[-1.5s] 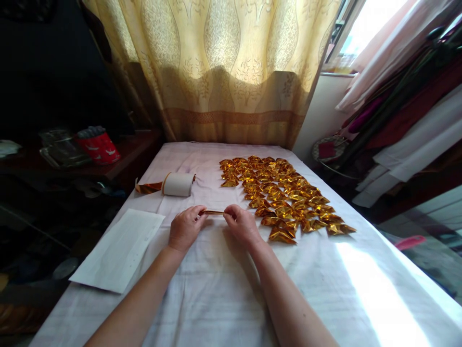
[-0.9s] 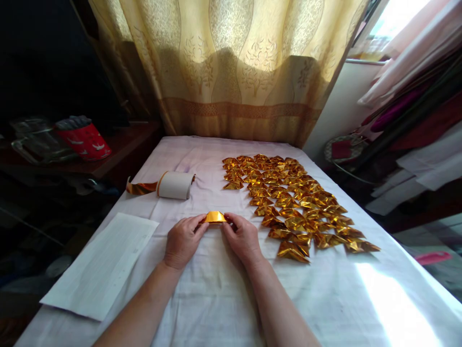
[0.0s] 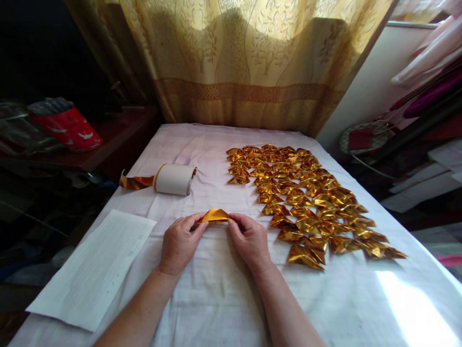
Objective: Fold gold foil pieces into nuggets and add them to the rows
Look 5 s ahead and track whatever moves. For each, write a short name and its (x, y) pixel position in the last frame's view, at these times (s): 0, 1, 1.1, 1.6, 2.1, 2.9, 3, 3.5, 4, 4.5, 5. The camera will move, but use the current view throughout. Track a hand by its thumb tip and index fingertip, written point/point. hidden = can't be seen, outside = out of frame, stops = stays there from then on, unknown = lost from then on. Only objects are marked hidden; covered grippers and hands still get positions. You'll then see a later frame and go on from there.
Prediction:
folded gold foil nugget: (216, 216) (218, 219) (218, 218) (216, 221) (216, 218) (241, 190) stops
white-backed gold foil sheet: (174, 178) (174, 178) (174, 178) (174, 178) (174, 178) (174, 178) (174, 178) (174, 178) (173, 180) (174, 177) (212, 214)
left hand: (204, 221)/(204, 216) (204, 222)/(207, 218) (203, 222)/(207, 218) (203, 221)/(206, 219) (203, 220)/(205, 215) (200, 218)/(205, 216) (200, 218)/(204, 216) (155, 203)/(171, 207) (152, 204)/(170, 208) (153, 204)/(170, 207) (184, 212)/(186, 198)
right hand: (232, 221)/(226, 217) (231, 221)/(225, 219) (231, 221)/(225, 220) (229, 222)/(223, 222) (232, 222)/(229, 225) (256, 189)/(255, 193) (257, 188)/(256, 190) (190, 191)/(194, 172) (181, 190)/(185, 175) (185, 185)/(187, 174) (228, 229)/(224, 212)

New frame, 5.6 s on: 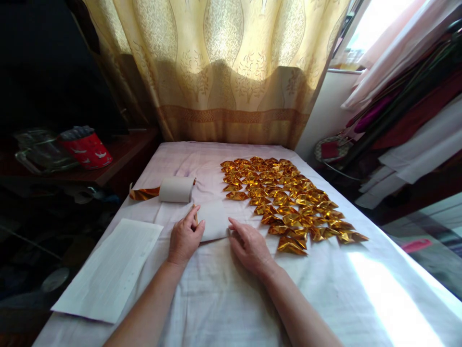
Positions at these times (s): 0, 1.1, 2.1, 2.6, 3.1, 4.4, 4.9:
white-backed gold foil sheet: (215, 222) (216, 238) (221, 245) stops
left hand: (202, 221)/(200, 207) (197, 214)/(199, 216) (212, 239)/(211, 230) (210, 238)/(211, 234) stops
right hand: (236, 237)/(227, 219) (231, 247)/(234, 256) (231, 236)/(233, 236) (232, 238)/(235, 237) (234, 238)/(235, 240) (237, 233)/(234, 235) (236, 233)/(234, 236)

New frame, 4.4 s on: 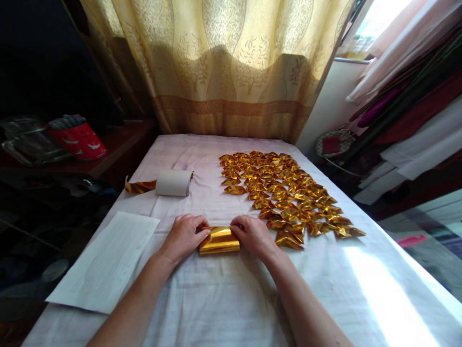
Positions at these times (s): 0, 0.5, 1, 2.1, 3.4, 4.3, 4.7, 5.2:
left hand: (207, 231)/(207, 231) (208, 231)/(207, 232) (207, 232)/(208, 228) (211, 245)/(210, 239) (222, 250)/(213, 237) (197, 251)/(210, 238) (198, 251)/(210, 236) (206, 251)/(215, 241)
right hand: (234, 227)/(231, 230) (233, 227)/(231, 230) (234, 227)/(232, 232) (224, 245)/(223, 247) (236, 252)/(237, 252) (228, 240)/(222, 235) (212, 242)/(215, 222) (230, 246)/(233, 224)

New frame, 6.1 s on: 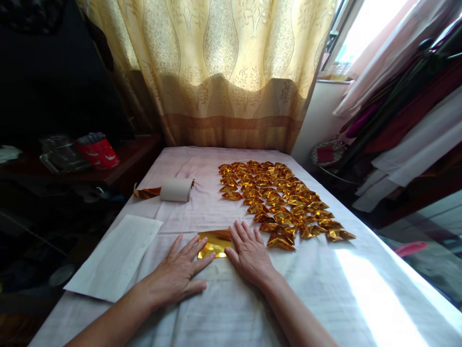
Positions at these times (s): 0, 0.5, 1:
left hand: (208, 288)/(215, 255) (198, 277)/(204, 256) (216, 261)/(216, 251)
right hand: (226, 248)/(229, 227) (227, 247)/(231, 226) (235, 243)/(232, 228)

